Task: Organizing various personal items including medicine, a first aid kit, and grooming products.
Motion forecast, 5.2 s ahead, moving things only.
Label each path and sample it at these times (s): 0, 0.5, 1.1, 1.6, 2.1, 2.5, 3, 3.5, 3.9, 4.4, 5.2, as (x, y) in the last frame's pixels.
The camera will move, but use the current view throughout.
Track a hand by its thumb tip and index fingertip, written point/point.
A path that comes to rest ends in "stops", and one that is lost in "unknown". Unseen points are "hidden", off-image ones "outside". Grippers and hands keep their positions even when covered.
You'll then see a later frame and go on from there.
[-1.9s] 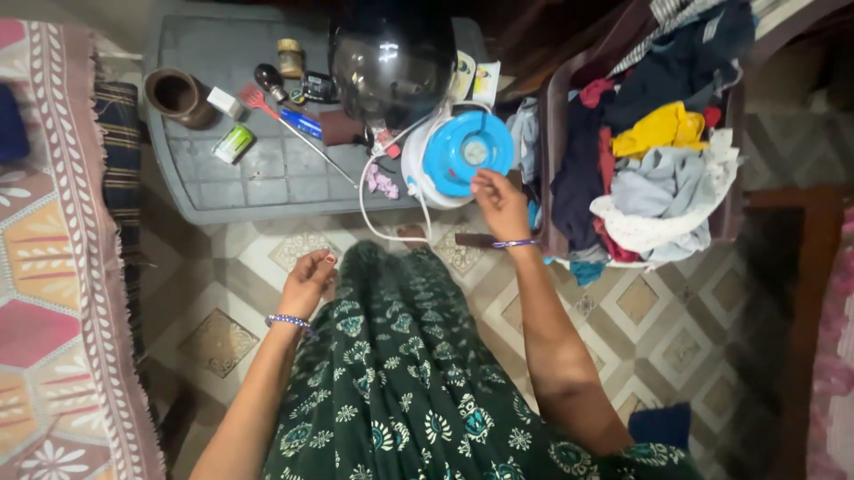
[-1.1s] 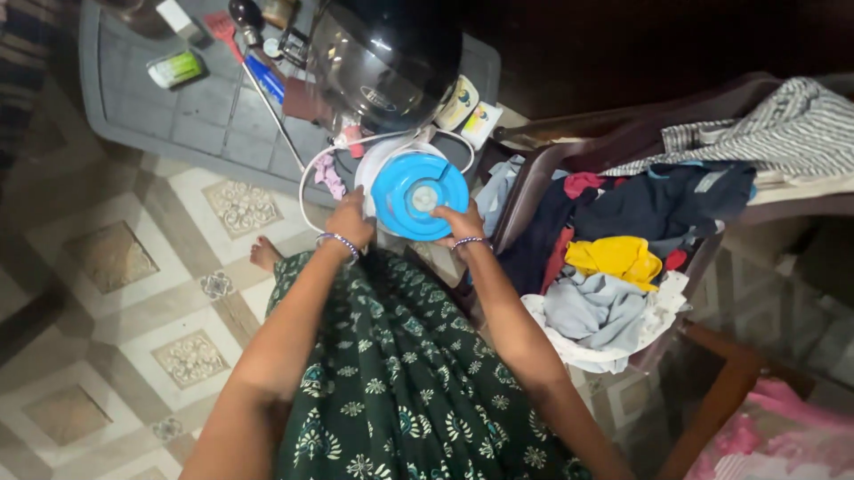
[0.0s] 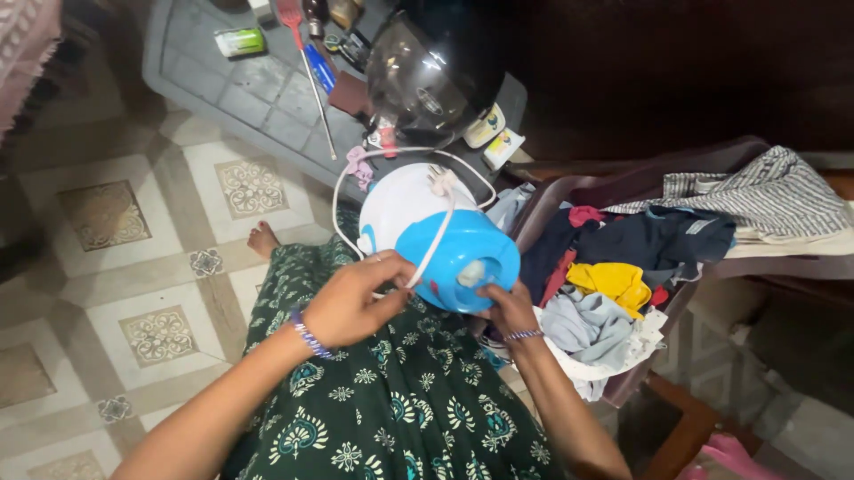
blue and white mixer grinder base: (435, 240) (515, 231) (267, 194) outside outside outside outside stops
black helmet with visor: (436, 75) (436, 75) (436, 75) (436, 75) (436, 75) (436, 75) (436, 75) (436, 75) (436, 75) (436, 75) outside
left hand: (405, 297)/(417, 281) outside outside outside outside outside outside outside outside (220, 54)/(227, 31) outside
right hand: (482, 289)/(481, 269) (562, 323)/(566, 283) (327, 256)/(328, 238) outside outside outside outside outside/(17, 75) (196, 123)/(207, 112) (334, 127)/(338, 117) (386, 107)/(389, 100)

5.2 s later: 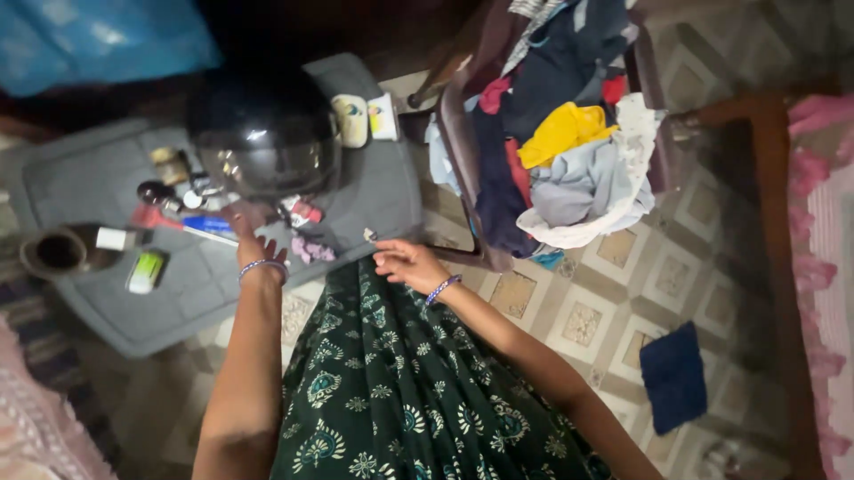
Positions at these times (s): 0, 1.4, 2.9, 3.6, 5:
black helmet with visor: (264, 133) (310, 168) outside outside outside
left hand: (238, 219)/(247, 227) (261, 258)/(285, 273) outside outside outside
right hand: (384, 259)/(378, 245) (417, 224)/(409, 212) (294, 454)/(309, 459) outside outside

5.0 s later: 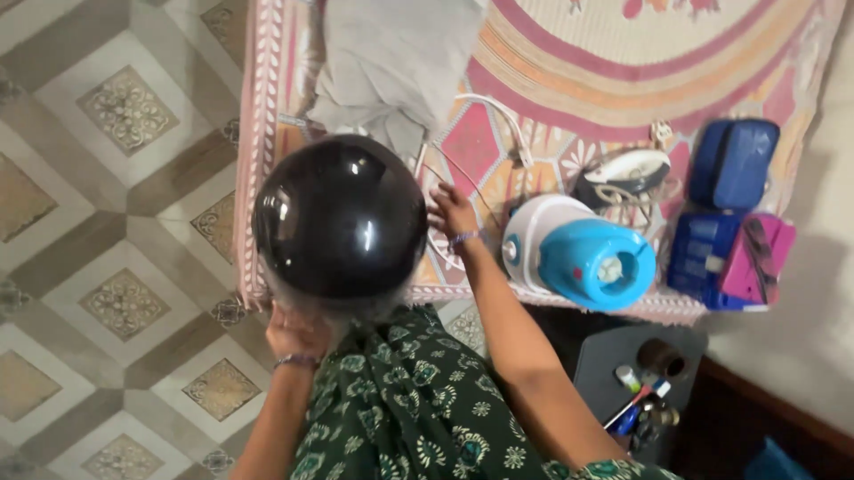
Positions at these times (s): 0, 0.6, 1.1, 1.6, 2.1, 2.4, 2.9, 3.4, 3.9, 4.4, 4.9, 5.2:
black helmet with visor: (340, 224) (325, 77) (325, 77) (325, 77) hidden hidden hidden hidden hidden hidden hidden hidden
small blue bottle: (628, 419) (628, 419) (628, 419) (628, 419) (628, 419) (628, 419) (628, 419) (692, 358) (811, 424) (726, 396) (661, 343) (662, 337)
green and white medicine bottle: (627, 379) (627, 379) (627, 379) (627, 379) (627, 379) (627, 379) (627, 379) (627, 379) (627, 379) (627, 379) (669, 312) (668, 319)
left hand: (273, 301)/(287, 319) (307, 215)/(327, 223) (466, 258)/(463, 263) (565, 343)/(559, 346) (605, 349)/(598, 350) (624, 341)/(616, 342) (634, 336)/(625, 336) (610, 343)/(603, 342) (630, 349)/(624, 344) (670, 371)/(663, 365) (638, 354)/(629, 339) (639, 341)/(630, 323)
right hand: (436, 194)/(438, 184) (443, 247)/(445, 235) (533, 330)/(533, 317) (574, 400)/(572, 390) (606, 392)/(603, 383) (612, 373)/(613, 369) (634, 359)/(640, 357) (639, 350)/(651, 352) (752, 417)/(747, 412) (685, 396)/(690, 383) (646, 316)/(665, 302) (654, 322)/(670, 316)

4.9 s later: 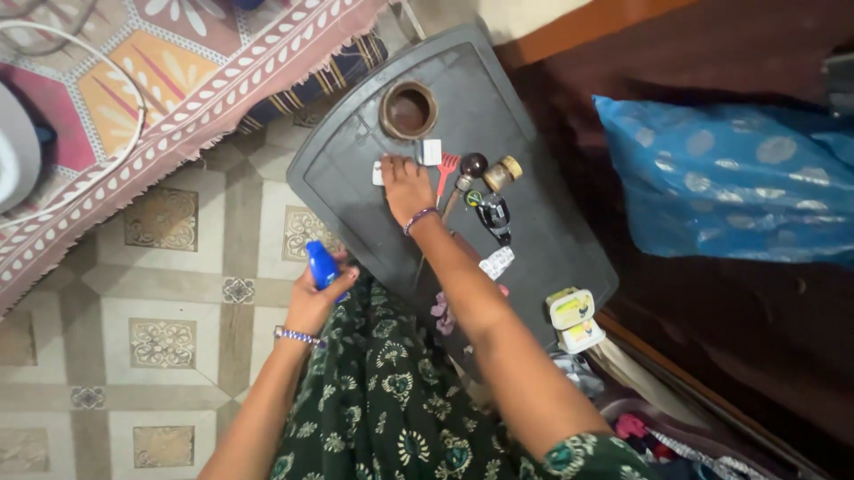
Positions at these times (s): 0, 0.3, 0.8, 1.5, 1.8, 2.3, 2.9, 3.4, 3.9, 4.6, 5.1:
small blue bottle: (322, 265) (310, 263) (295, 228) (274, 227) (287, 220) (287, 225) (280, 220) (294, 224) (286, 228) (308, 229) (296, 230)
green and white medicine bottle: (390, 172) (374, 194) (352, 227) (324, 248) (326, 245) (339, 241) (337, 237) (348, 234) (338, 235) (352, 234) (349, 232)
white bottle cap: hidden (383, 185) (380, 229) (343, 274) (396, 277) (400, 282) (405, 288) (406, 283) (407, 278) (410, 263) hidden
crumpled clear plastic packet: hidden hidden hidden hidden hidden (355, 258) (358, 274) (362, 272) (387, 249) (399, 230) (358, 259)
left hand: (355, 276)/(345, 259) (336, 262)/(328, 241) (324, 230)/(322, 212) (295, 227)/(305, 231) (297, 224)/(317, 231) (307, 228)/(321, 232) (301, 225)/(310, 222) (316, 226)/(325, 227) (308, 228)/(320, 228) (328, 224)/(343, 232) (318, 226)/(333, 230)
right hand: (387, 192)/(385, 159) (373, 205)/(393, 177) (372, 235)/(365, 228) (361, 296)/(337, 272) (385, 296)/(398, 255) (344, 306)/(350, 300) (375, 277)/(381, 273) (357, 288)/(363, 263) (414, 244)/(399, 237) (401, 234)/(405, 216) (367, 288)/(369, 264)

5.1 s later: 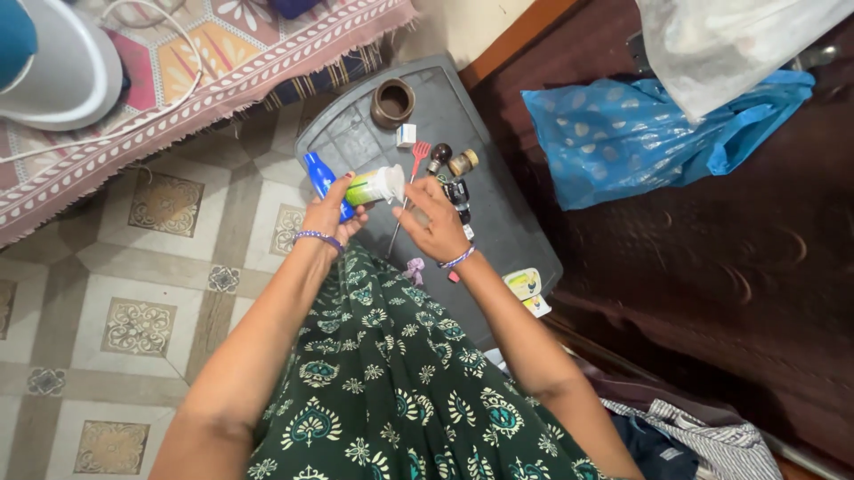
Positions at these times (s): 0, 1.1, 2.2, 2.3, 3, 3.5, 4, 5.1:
small blue bottle: (327, 184) (280, 173) (204, 101) (197, 94) (132, 12) (94, 28) outside outside
green and white medicine bottle: (371, 187) (339, 183) (270, 122) (264, 115) outside outside outside outside
white bottle cap: hidden (361, 182) (296, 127) (291, 120) outside hidden hidden hidden
left hand: (351, 174)/(359, 182) (311, 170)/(309, 172) (241, 106)/(237, 107) (234, 98)/(229, 98) (169, 19)/(169, 15) (138, 30)/(133, 25) outside outside
right hand: (402, 206)/(404, 185) (356, 202)/(358, 164) (288, 140)/(289, 115) (282, 132)/(285, 107) outside outside outside outside

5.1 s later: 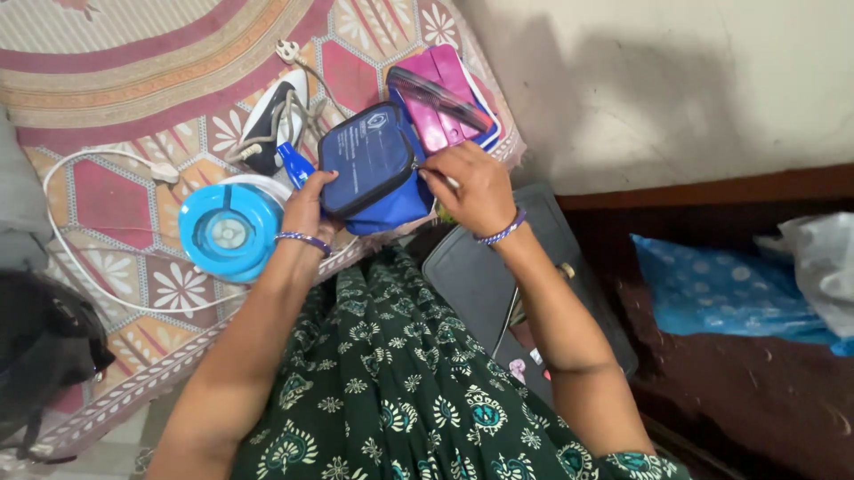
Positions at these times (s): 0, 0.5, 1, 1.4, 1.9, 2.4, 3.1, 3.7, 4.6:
small blue bottle: (296, 165) (301, 153) (307, 158) (359, 178) (376, 202) (386, 209) (399, 219) (393, 172) (386, 248)
green and white medicine bottle: (444, 211) hidden hidden hidden (435, 229) (409, 225) hidden hidden hidden
blue zippered pouch: (374, 167) (377, 151) (377, 164) (389, 171) (390, 222) (377, 242) (367, 246) (414, 216) (395, 272)
left hand: (331, 173)/(325, 162) (336, 154)/(325, 151) (344, 164)/(336, 161) (387, 197)/(354, 160) (378, 213)/(368, 199) (390, 224)/(381, 208) (401, 237)/(390, 225) (408, 201)/(399, 199) (387, 260)/(393, 240)
right hand: (421, 177)/(426, 169) (362, 235)/(363, 219) (406, 221)/(404, 184) (409, 220)/(409, 215) (463, 187)/(462, 177) (421, 196)/(430, 186) (406, 234)/(416, 224) (376, 257)/(399, 243) (427, 257)/(424, 244)

